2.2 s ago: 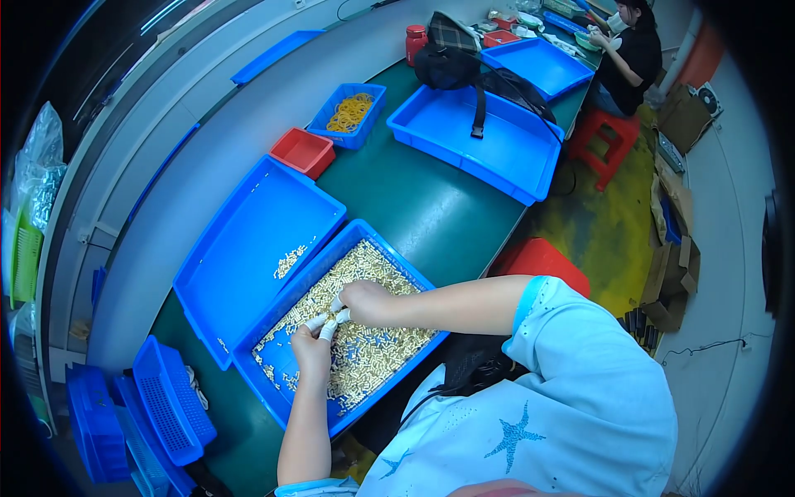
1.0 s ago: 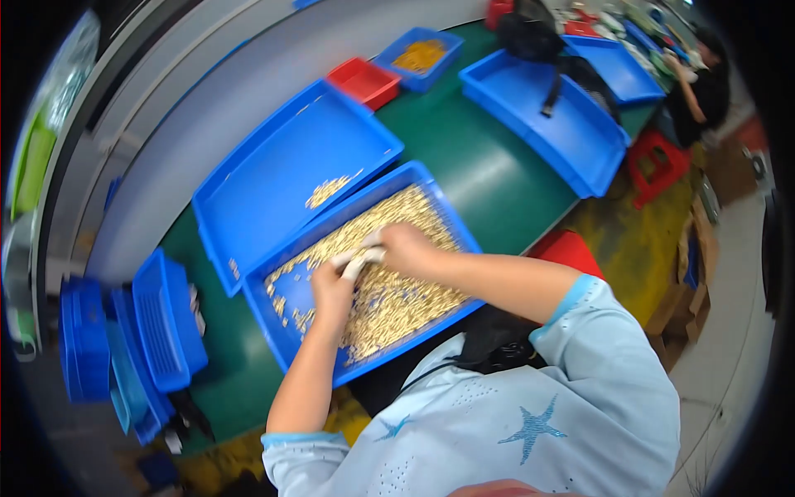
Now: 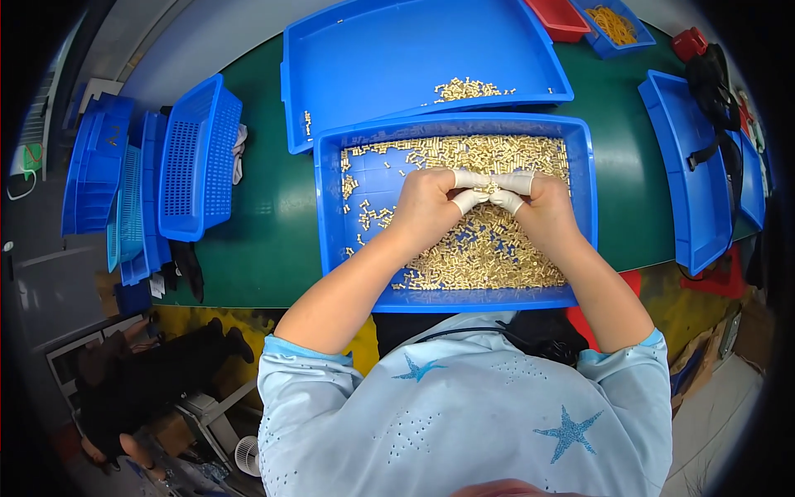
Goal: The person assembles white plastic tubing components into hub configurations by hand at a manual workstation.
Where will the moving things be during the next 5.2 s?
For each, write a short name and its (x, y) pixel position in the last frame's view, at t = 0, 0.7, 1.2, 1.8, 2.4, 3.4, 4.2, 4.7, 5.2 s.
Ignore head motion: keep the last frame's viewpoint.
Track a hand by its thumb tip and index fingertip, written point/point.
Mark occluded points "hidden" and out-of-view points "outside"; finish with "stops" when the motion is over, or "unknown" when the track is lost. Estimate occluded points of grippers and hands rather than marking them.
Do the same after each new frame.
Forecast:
right hand: (496, 196)/(491, 181) (502, 201)/(491, 177) (512, 203)/(492, 179) (506, 198)/(493, 174) (505, 193)/(496, 170) stops

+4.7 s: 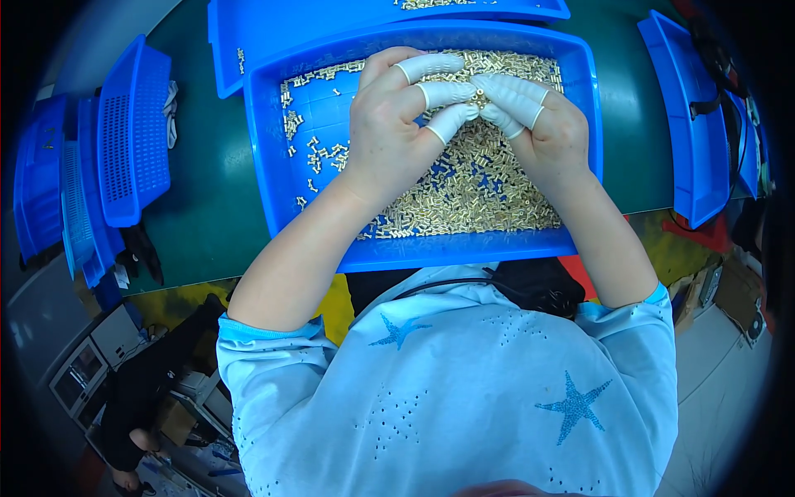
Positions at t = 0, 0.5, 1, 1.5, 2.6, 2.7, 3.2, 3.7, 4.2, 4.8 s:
bunch of small brass tubes: (478, 98) (482, 97) (484, 95) (490, 102) (612, 152) (610, 153) (609, 154) (598, 153) (603, 153) (606, 151)
left hand: (463, 112)/(467, 93) (463, 111)/(469, 89) (466, 108)/(469, 86) (477, 120)/(479, 101) (602, 161)/(606, 143) (600, 159)/(601, 142) (602, 157)/(613, 147) (591, 155)/(604, 139) (598, 158)/(607, 141) (598, 155)/(608, 139)

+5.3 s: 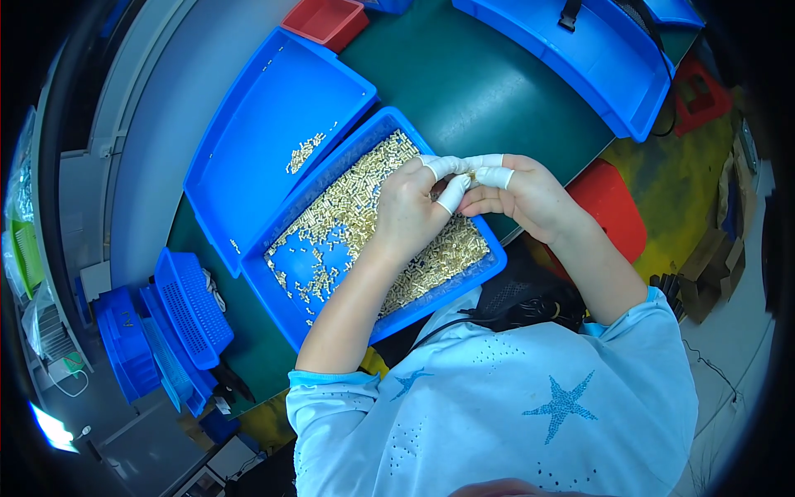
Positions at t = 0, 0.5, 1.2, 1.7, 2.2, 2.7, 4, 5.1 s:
bunch of small brass tubes: (472, 178) (457, 192) (389, 218) (385, 213) (391, 206) (390, 203) stops
left hand: (464, 181)/(461, 166) (443, 194)/(438, 182) (373, 229)/(366, 221) (357, 217)/(351, 211) (297, 191)/(289, 186) (367, 207)/(362, 186) (371, 207)/(368, 195) (379, 216)/(370, 202)
right hand: (476, 168)/(456, 174) (461, 172)/(441, 183) (395, 196)/(378, 207) (397, 185)/(379, 201) (402, 167)/(377, 194) (404, 164)/(377, 191) (404, 164)/(377, 186) (410, 159)/(376, 176)

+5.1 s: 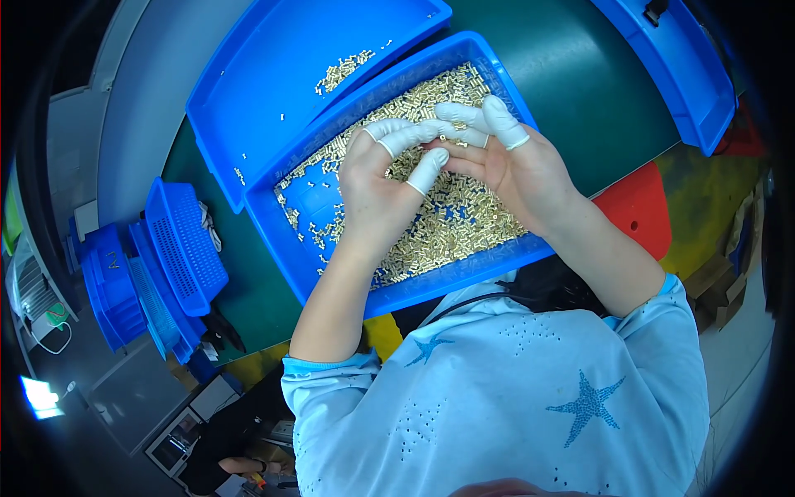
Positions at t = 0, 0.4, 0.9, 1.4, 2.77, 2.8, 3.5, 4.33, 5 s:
small red plastic bin: hidden hidden hidden outside outside outside outside outside (613, 67)
bunch of small brass tubes: (456, 134) (452, 133) (457, 133) hidden hidden hidden hidden (438, 161) (441, 167)
left hand: (436, 156)/(430, 136) (443, 153)/(436, 134) (443, 148)/(440, 133) (458, 102)/(453, 87) (564, 71)/(574, 71) (563, 71)/(573, 73) (548, 68)/(551, 63) outside (578, 39)/(584, 18)
right hand: (496, 95)/(440, 107) (494, 100)/(439, 107) (485, 106)/(438, 108) (479, 98)/(439, 108) (453, 109)/(429, 116) (456, 106)/(431, 113) (451, 109)/(428, 115) (454, 112)/(417, 132) (448, 122)/(415, 134)

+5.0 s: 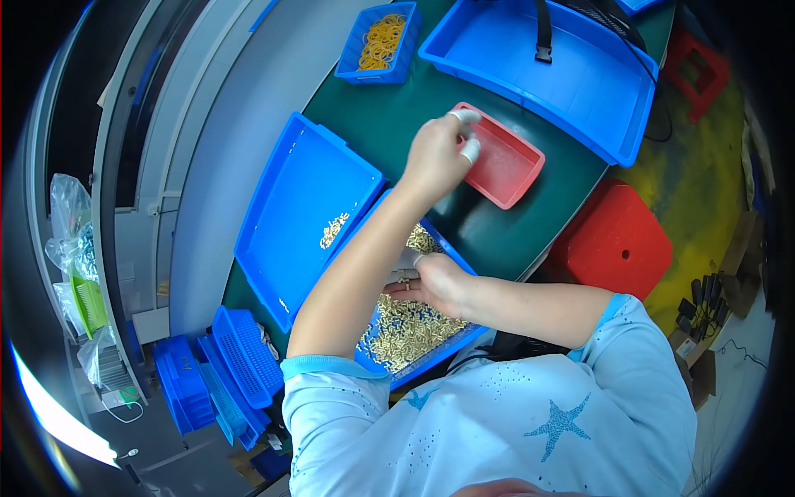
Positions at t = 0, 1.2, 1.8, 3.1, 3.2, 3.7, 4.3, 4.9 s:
small red plastic bin: (497, 155) (477, 159) stops
left hand: (471, 143)/(472, 117) (403, 289)/(397, 283) (411, 296)/(407, 289) (416, 299)/(412, 294) (413, 298)/(409, 292) (415, 299)/(409, 293) (398, 290)/(394, 286) (396, 285)/(387, 278)
right hand: (402, 252)/(383, 267) (411, 229)/(390, 267) (402, 239)/(390, 273) (405, 256)/(394, 281) (406, 254)/(393, 278) (402, 259)/(392, 281) (402, 262)/(390, 273) (403, 271)/(394, 236)

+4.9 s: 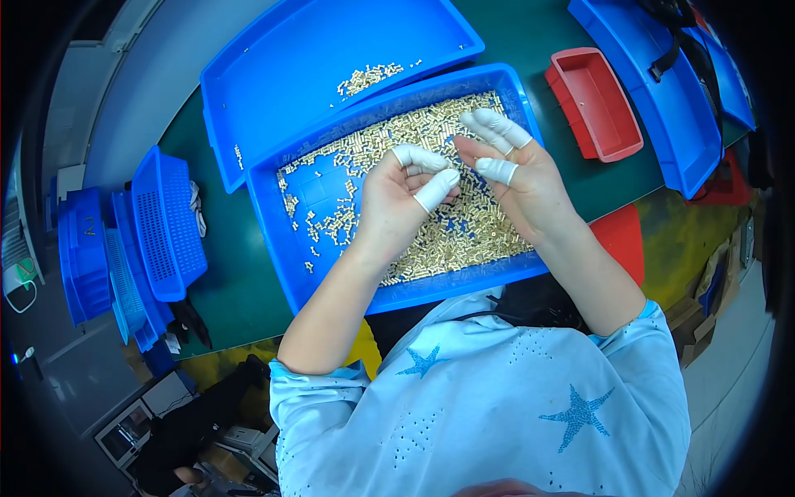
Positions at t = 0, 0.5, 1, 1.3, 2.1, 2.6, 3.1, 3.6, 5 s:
left hand: (451, 177)/(439, 163) (462, 179)/(457, 160) (458, 180)/(438, 158) (458, 187)/(440, 164) (456, 196)/(443, 174) (453, 194)/(449, 178) (461, 200)/(457, 179) (455, 194)/(455, 175) (425, 195)/(414, 163)
right hand: (477, 162)/(471, 117) (478, 176)/(464, 123) (473, 179)/(467, 123) (475, 178)/(474, 123) (473, 195)/(488, 142) (473, 188)/(473, 159) (470, 194)/(472, 173) (468, 188)/(472, 164) (443, 193)/(438, 165)

